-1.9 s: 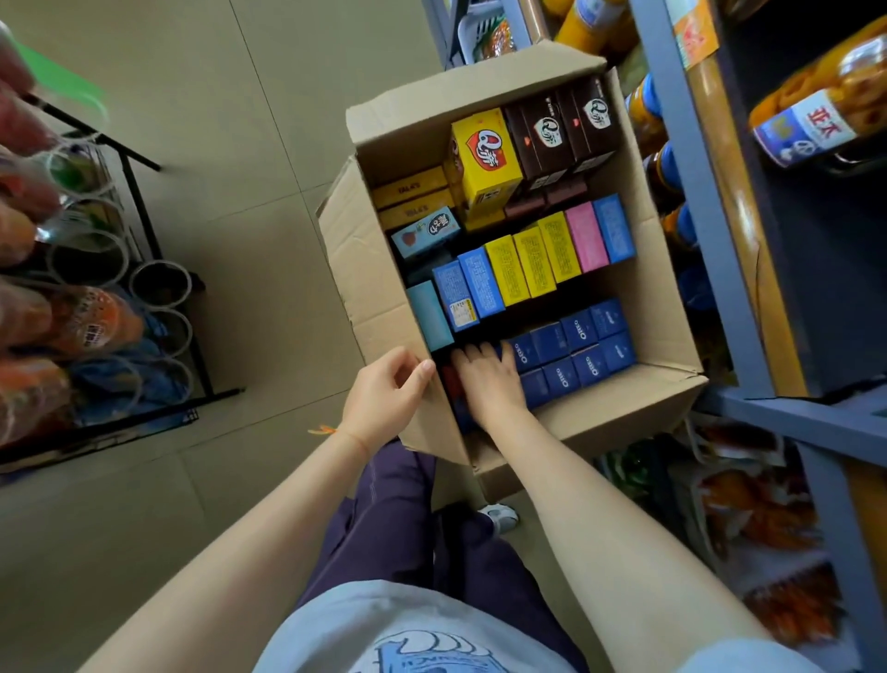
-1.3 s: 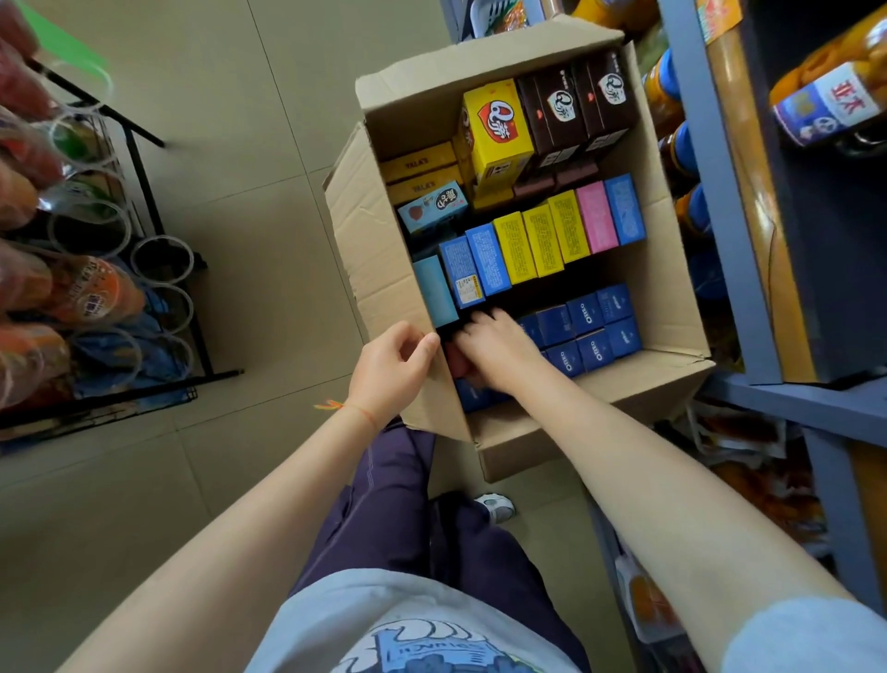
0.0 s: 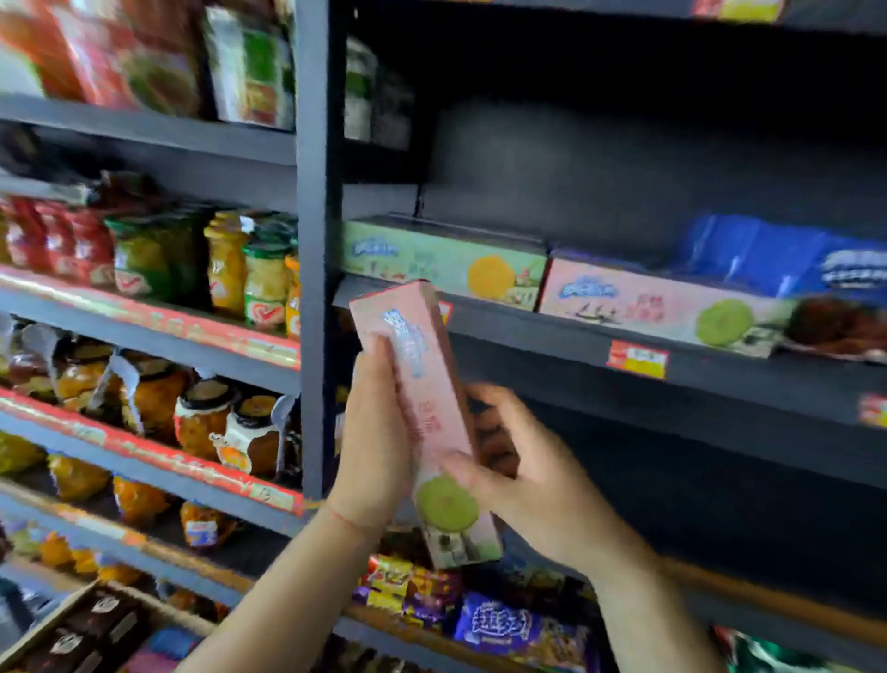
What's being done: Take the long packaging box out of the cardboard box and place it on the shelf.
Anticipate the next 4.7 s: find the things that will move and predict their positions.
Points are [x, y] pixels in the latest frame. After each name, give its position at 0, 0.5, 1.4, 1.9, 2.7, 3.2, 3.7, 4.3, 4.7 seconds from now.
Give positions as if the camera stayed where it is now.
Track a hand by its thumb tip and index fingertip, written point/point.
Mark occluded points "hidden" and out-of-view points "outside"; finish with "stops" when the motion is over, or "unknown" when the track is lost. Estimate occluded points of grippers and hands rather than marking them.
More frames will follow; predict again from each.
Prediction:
pink Oreo box: [427, 423] [555, 189] [470, 207] [465, 206] hidden hidden hidden hidden hidden
blue and brown chocolate Oreo box: hidden hidden hidden hidden hidden outside outside outside [158, 668]
left hand: [387, 335]/[434, 343] [472, 264]/[460, 232] [477, 278]/[463, 245] [475, 277]/[463, 245] [154, 544]/[159, 563] outside outside outside outside/[196, 624]
right hand: [438, 461]/[447, 397] [568, 196]/[590, 153] [475, 194]/[476, 186] [474, 191]/[475, 180] [233, 522]/[227, 529] outside outside outside [181, 623]/[196, 581]

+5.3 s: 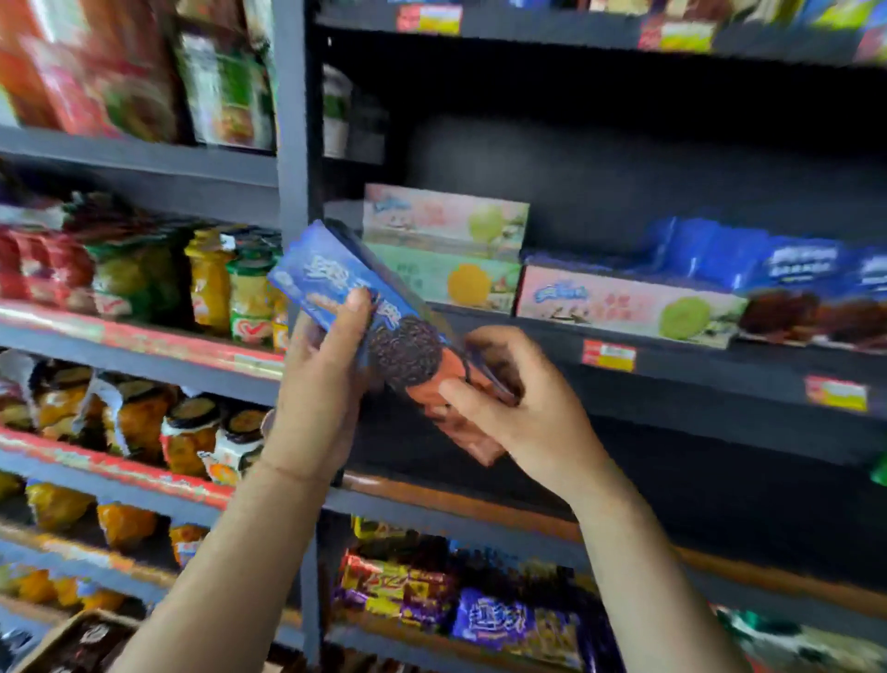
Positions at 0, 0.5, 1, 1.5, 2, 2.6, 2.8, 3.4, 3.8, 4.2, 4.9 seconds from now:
blue and brown chocolate Oreo box: [395, 344] [586, 219] [619, 211] [609, 226] [600, 243] [626, 241] stops
blue and green matcha Oreo box: outside outside outside outside outside outside outside outside outside outside [246, 456]
left hand: [362, 301]/[375, 285] [569, 184]/[578, 181] [544, 271]/[534, 268] [546, 273]/[533, 268] [545, 271]/[532, 267] [328, 358]/[342, 369] [202, 535]/[209, 544] outside outside outside [274, 405]/[272, 393]
right hand: [440, 388]/[458, 348] [564, 257]/[615, 173] [599, 233]/[647, 193] [598, 242]/[608, 198] [588, 249]/[590, 211] [367, 352]/[372, 357] [250, 520]/[256, 523] outside outside outside [296, 477]/[310, 428]

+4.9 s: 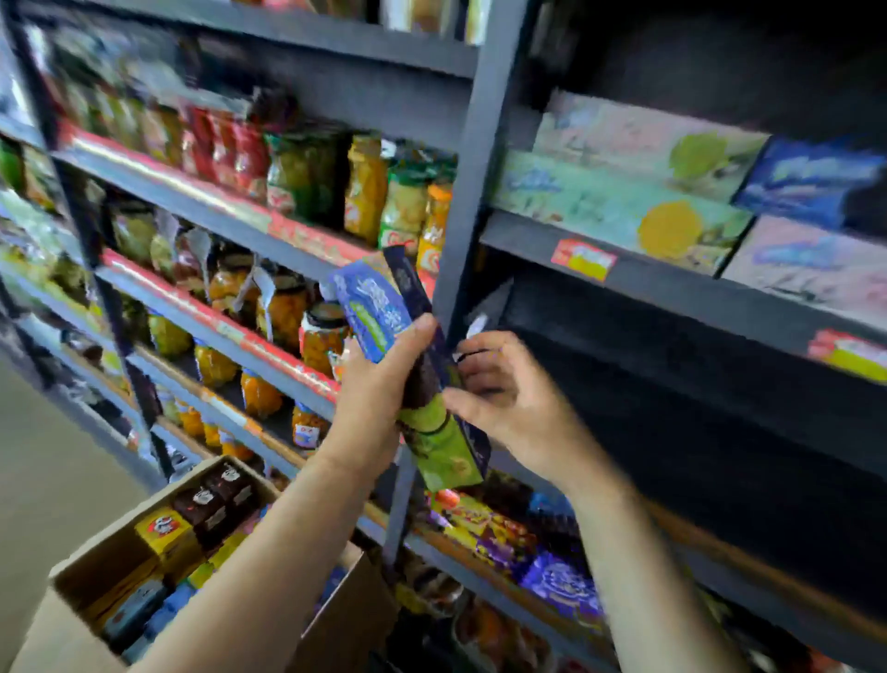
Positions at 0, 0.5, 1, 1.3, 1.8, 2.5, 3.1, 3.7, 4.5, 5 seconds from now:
blue and green matcha Oreo box: [409, 368] [717, 152] [648, 136] [642, 146] stops
grape and peach Oreo box: [279, 611] [279, 611] [279, 611] [279, 611] [279, 611] [279, 611] [269, 614] [317, 457] outside outside
left hand: [430, 323]/[422, 311] [609, 221]/[608, 183] [608, 249]/[619, 194] [609, 252]/[619, 194] [421, 305]/[425, 316] [196, 652]/[190, 668] [198, 650]/[200, 654] [351, 463]/[344, 429] [815, 186]/[784, 197] [773, 210]/[725, 189]
right hand: [441, 400]/[458, 356] [756, 160]/[776, 120] [665, 114]/[664, 98] [656, 127]/[655, 113] [455, 253]/[456, 263] [271, 624]/[280, 597] [259, 633]/[275, 588] [334, 407]/[372, 369] outside outside

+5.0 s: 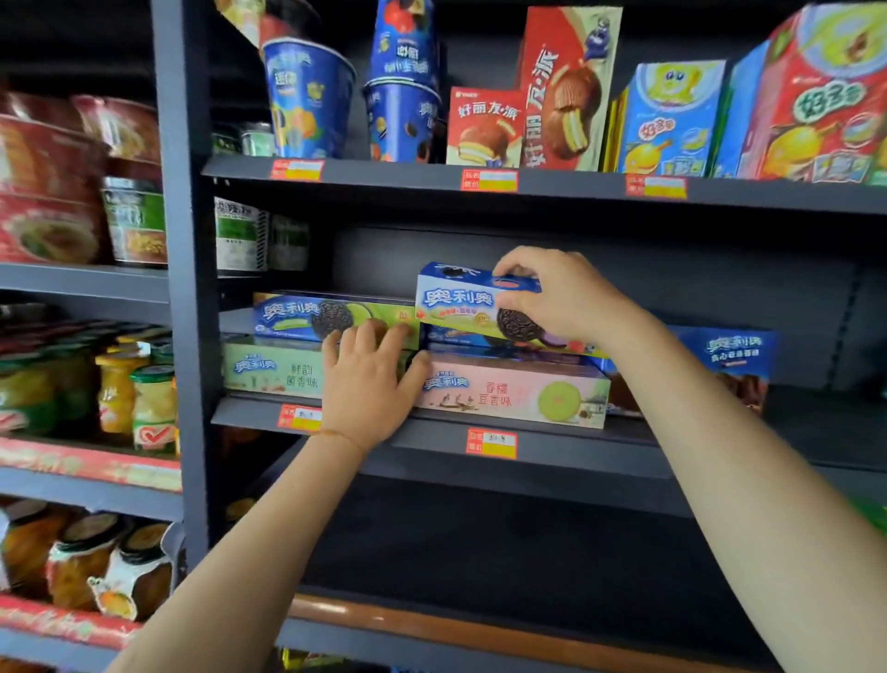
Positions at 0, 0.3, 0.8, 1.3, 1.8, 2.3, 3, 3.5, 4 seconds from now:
grape and peach Oreo box: [510, 312] [508, 318] [511, 329] [514, 335] hidden hidden hidden hidden [503, 332]
blue and green matcha Oreo box: outside outside outside outside outside outside outside outside [170, 536]
left hand: [419, 354]/[401, 341] [406, 346]/[386, 341] [407, 347]/[379, 340] [382, 348]/[377, 343] outside outside outside outside [205, 500]/[207, 477]
right hand: [494, 297]/[494, 277] [492, 301]/[489, 281] [493, 311]/[488, 296] [446, 312]/[444, 303] outside outside outside outside [216, 576]/[227, 510]

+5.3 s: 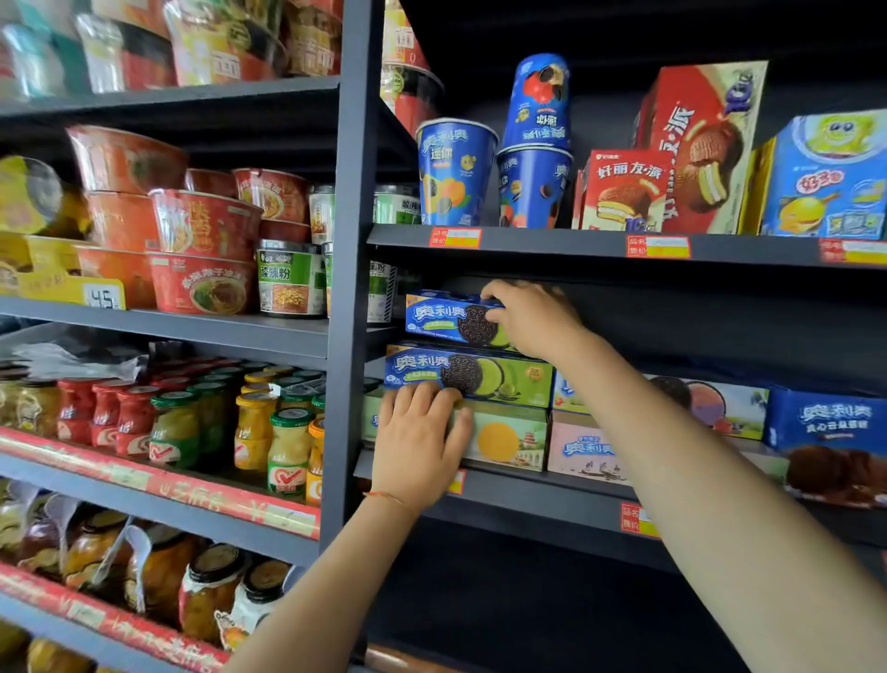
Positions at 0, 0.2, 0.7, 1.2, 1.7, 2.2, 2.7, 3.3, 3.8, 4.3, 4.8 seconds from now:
blue and brown chocolate Oreo box: outside outside outside outside outside outside outside outside [312, 656] [585, 441] [663, 344]
left hand: [458, 409]/[451, 407] [457, 408]/[450, 404] [456, 409]/[451, 404] [456, 409]/[452, 403] [368, 499]/[368, 495] outside outside outside [321, 607]/[339, 586] [579, 432]/[626, 426] [579, 435]/[565, 419]
right hand: [487, 310]/[485, 297] [488, 312]/[483, 304] [477, 322]/[475, 304] [480, 327]/[472, 303] [384, 421]/[372, 425] outside outside outside [321, 639]/[356, 582] [586, 514]/[626, 433] [665, 375]/[666, 313]

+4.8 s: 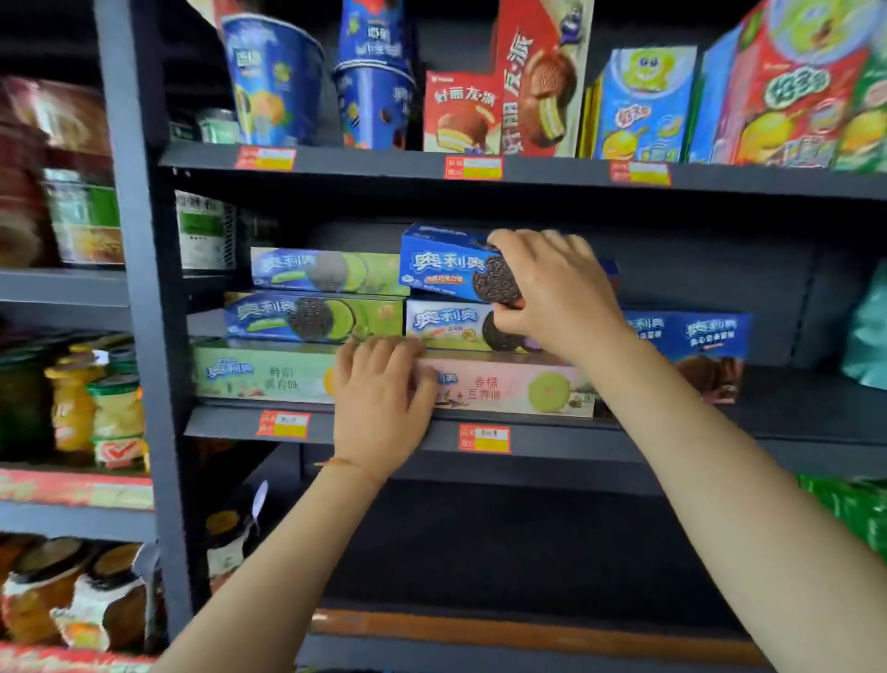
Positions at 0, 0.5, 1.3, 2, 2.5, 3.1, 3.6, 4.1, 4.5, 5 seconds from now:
blue original Oreo box: hidden hidden hidden hidden outside outside outside outside [187, 518] [286, 308]
left hand: [423, 366]/[416, 355] [426, 370]/[420, 356] [428, 370]/[422, 352] outside outside outside outside outside [180, 468]/[203, 481] [276, 309]/[307, 314]
right hand: [499, 303]/[498, 242] [496, 280]/[488, 229] [482, 291]/[471, 251] outside outside outside outside outside [218, 514]/[218, 480] [291, 375]/[327, 284]

